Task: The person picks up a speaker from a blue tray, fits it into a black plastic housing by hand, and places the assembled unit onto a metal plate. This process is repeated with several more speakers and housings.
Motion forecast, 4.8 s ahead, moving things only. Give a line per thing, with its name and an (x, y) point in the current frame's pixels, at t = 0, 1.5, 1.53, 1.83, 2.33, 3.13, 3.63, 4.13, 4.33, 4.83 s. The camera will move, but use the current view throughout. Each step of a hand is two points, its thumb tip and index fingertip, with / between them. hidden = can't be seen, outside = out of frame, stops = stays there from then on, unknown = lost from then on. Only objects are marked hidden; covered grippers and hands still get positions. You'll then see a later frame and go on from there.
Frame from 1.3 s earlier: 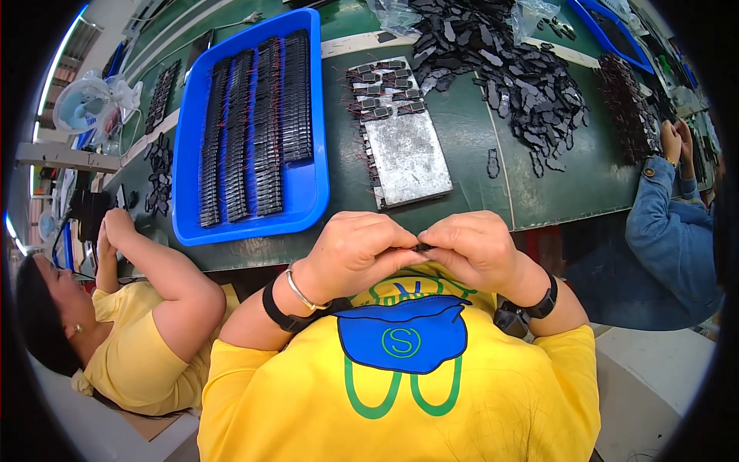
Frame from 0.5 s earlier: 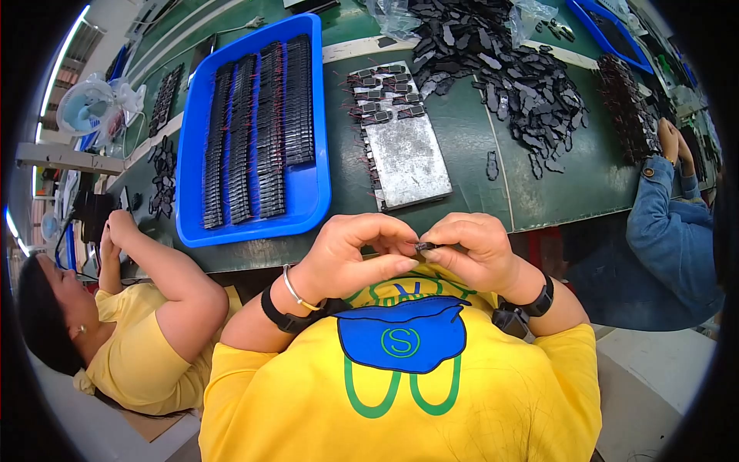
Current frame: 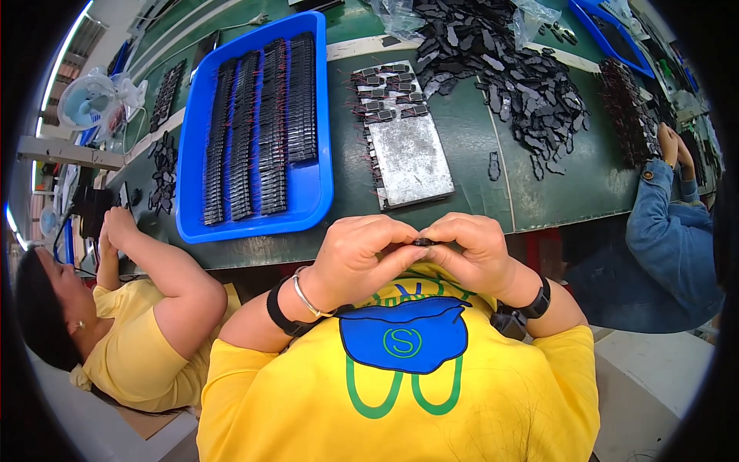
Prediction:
assembled black speaker unit: (423, 241) (417, 234) (415, 234) (373, 223) (303, 173) (302, 164) stops
wired speaker in black housing: (415, 111) (415, 111) (415, 111) (415, 111) (415, 111) (414, 112) (439, 146) (434, 213) (438, 217) (440, 220)
left hand: (416, 251)/(414, 241) (392, 237)/(400, 218) (389, 237)/(397, 218) (360, 242)/(356, 224) (291, 178)/(289, 169) (366, 214)/(363, 199) (408, 206)/(407, 194) (420, 217)/(426, 205) (425, 221)/(428, 208) (418, 232)/(423, 224)
right hand: (424, 250)/(425, 236) (423, 243)/(424, 226) (421, 242)/(422, 225) (422, 233)/(422, 221) (479, 197)/(483, 195) (431, 125)/(428, 107) (446, 164)/(451, 146) (440, 232)/(443, 207) stops

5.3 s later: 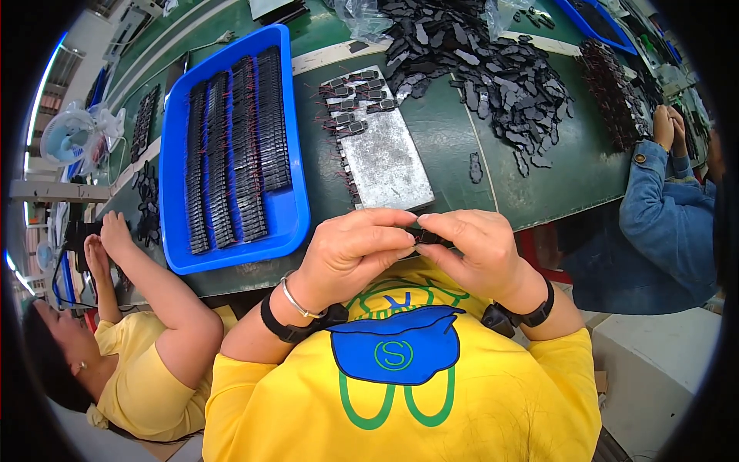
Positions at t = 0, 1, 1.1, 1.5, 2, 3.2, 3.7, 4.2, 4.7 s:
wired speaker in black housing: (425, 234) (415, 233) (415, 233) (419, 230) (420, 229) (422, 234) (418, 245) (428, 255) (426, 252)
left hand: (403, 251)/(409, 241) (409, 223)/(413, 225) (410, 221)/(411, 223) (405, 226)/(405, 224) (399, 221)/(406, 225) (415, 222)/(421, 221) (399, 233)/(408, 238) (397, 245)/(401, 250) (393, 243)/(399, 249)
right hand: (425, 247)/(425, 218) (428, 244)/(425, 231) (428, 244)/(426, 229) (429, 240)/(430, 223) (434, 239)/(432, 225) (431, 238)/(434, 227) (425, 253)/(430, 239) (451, 249)/(459, 217) (488, 172)/(485, 160)

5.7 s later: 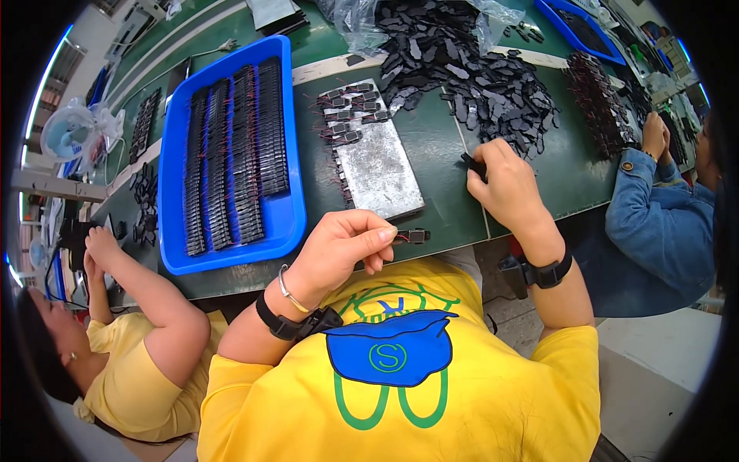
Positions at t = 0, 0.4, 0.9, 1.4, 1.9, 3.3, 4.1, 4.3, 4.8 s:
wired speaker in black housing: (416, 236) (421, 238) (413, 241) (412, 244) (412, 249) (414, 255) (410, 239) (408, 237) (404, 234)
black plastic housing cover: (475, 166) (447, 233) (421, 238) (416, 241) (413, 245) (416, 252) (411, 236) (409, 234) (405, 231)
left hand: (388, 231)/(393, 237) (396, 230)/(400, 238) (399, 232)/(408, 237) (397, 237)/(409, 241) (397, 255)/(405, 250) (400, 264)/(400, 251) (407, 248)/(406, 226) (404, 247)/(401, 224) (398, 240)/(400, 219)
right hand: (481, 170)/(482, 159) (449, 242)/(446, 216) (432, 249)/(431, 228) (429, 249)/(426, 231) (429, 252)/(424, 235) (421, 263)/(427, 248) (424, 246)/(428, 236) (423, 244)/(425, 234) (423, 244)/(422, 233)

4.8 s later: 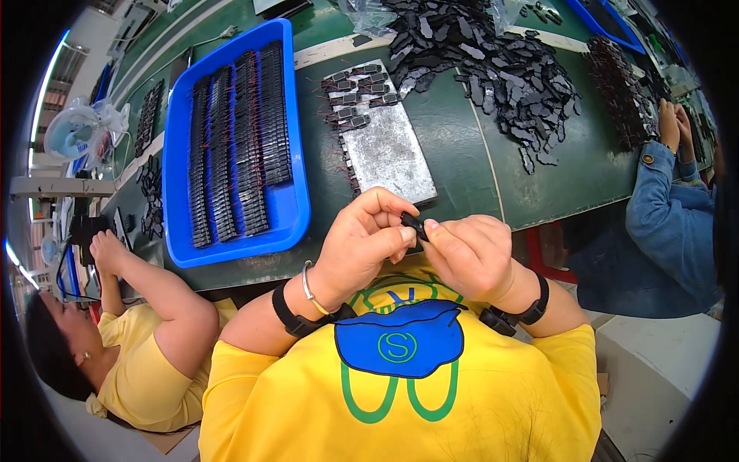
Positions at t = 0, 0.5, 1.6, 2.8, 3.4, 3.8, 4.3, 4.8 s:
wired speaker in black housing: (415, 226) (420, 230) (414, 253) (406, 248) (411, 253) (411, 257) (416, 248) (414, 243)
black plastic housing cover: (415, 225) (420, 229) (414, 252) (406, 246) (411, 251) (410, 256) (416, 248) (414, 243)
left hand: (408, 233)/(410, 211) (400, 225)/(408, 212) (406, 262)/(404, 246) (394, 257)/(392, 244) (396, 260)/(396, 249) (400, 265)/(399, 255) (402, 252)/(405, 233) (410, 250)/(417, 230)
right hand: (435, 237)/(433, 226) (429, 238)/(433, 230) (421, 260)/(423, 245) (417, 257)/(415, 239) (416, 261)/(418, 245) (419, 265)/(423, 254) (421, 254)/(425, 248) (422, 248)/(424, 242)

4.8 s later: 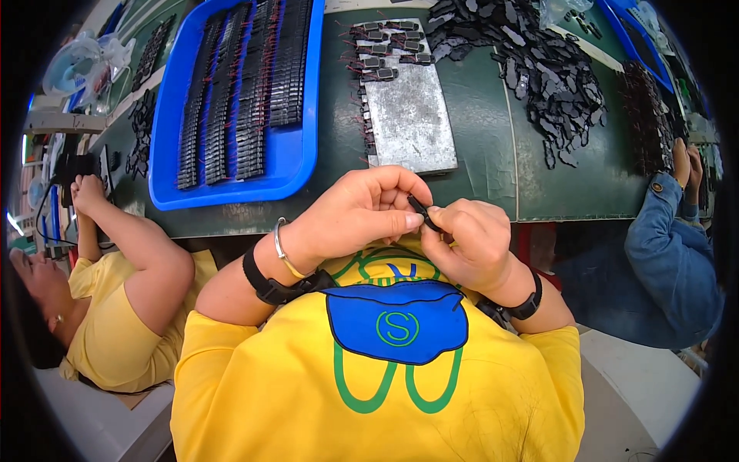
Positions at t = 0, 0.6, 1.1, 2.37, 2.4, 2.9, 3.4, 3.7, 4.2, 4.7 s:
wired speaker in black housing: (424, 214) (422, 212) (423, 210) (424, 231) (422, 233) (400, 226) (285, 134) (287, 139) (284, 134) (283, 130)
black plastic housing cover: (424, 214) (422, 212) (423, 210) (424, 231) (422, 233) (400, 226) (285, 134) (287, 139) (284, 134) (283, 130)
wired speaker in black housing: (382, 74) (382, 74) (382, 74) (382, 74) (382, 74) (382, 74) (382, 74) (382, 74) (382, 74) (395, 102)
left hand: (419, 221)/(429, 201) (416, 220)/(427, 205) (414, 212)/(427, 200) (406, 239)/(409, 228) (406, 240)/(408, 229) (378, 227)/(381, 224) (268, 145)/(266, 138) (268, 146)/(268, 140) (274, 139)/(269, 124) (354, 210)/(359, 183)
right hand: (429, 222)/(436, 215) (432, 219)/(434, 216) (432, 216)/(434, 216) (426, 234)/(431, 224) (428, 233)/(432, 222) (424, 229)/(420, 228) (431, 206)/(436, 194) (453, 202)/(462, 192) (417, 117)/(416, 97) (409, 119)/(410, 96)

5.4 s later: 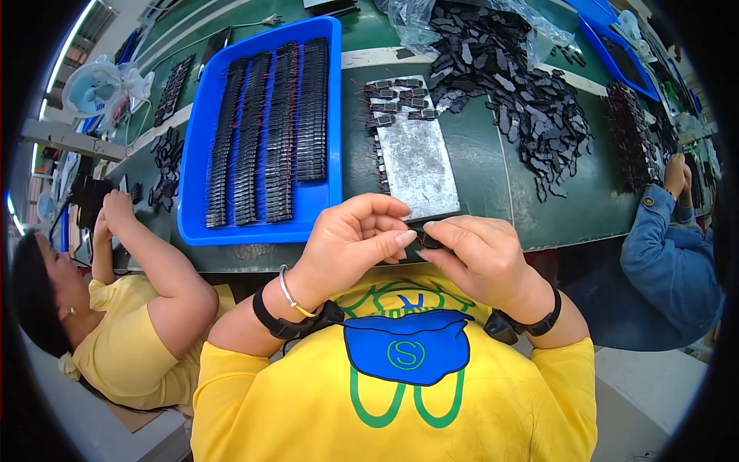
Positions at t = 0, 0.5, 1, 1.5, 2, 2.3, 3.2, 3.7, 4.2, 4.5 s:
wired speaker in black housing: (427, 238) (432, 238) (431, 244) (431, 236) (432, 236) (435, 246) (433, 261) (433, 260) (442, 246) (444, 243)
black plastic housing cover: (542, 189) (542, 189) (542, 189) (542, 189) (542, 189) (542, 189) (525, 185) (517, 199) (516, 198) (498, 221)
left hand: (405, 236)/(409, 217) (415, 250)/(423, 241) (407, 252)/(413, 237) (422, 235)/(422, 227) (418, 226)/(420, 229) (418, 236)/(419, 244) (403, 242)/(406, 248) (404, 243)/(406, 248) (414, 231)/(417, 238) (417, 229)/(421, 235)
right hand: (430, 254)/(433, 231) (433, 252)/(436, 228) (437, 255)/(437, 239) (441, 246)/(443, 235) (441, 249)/(444, 239) (441, 260)/(444, 248) (534, 195)/(532, 186) (525, 206)/(524, 195) (515, 207)/(517, 193) (499, 229)/(504, 212)

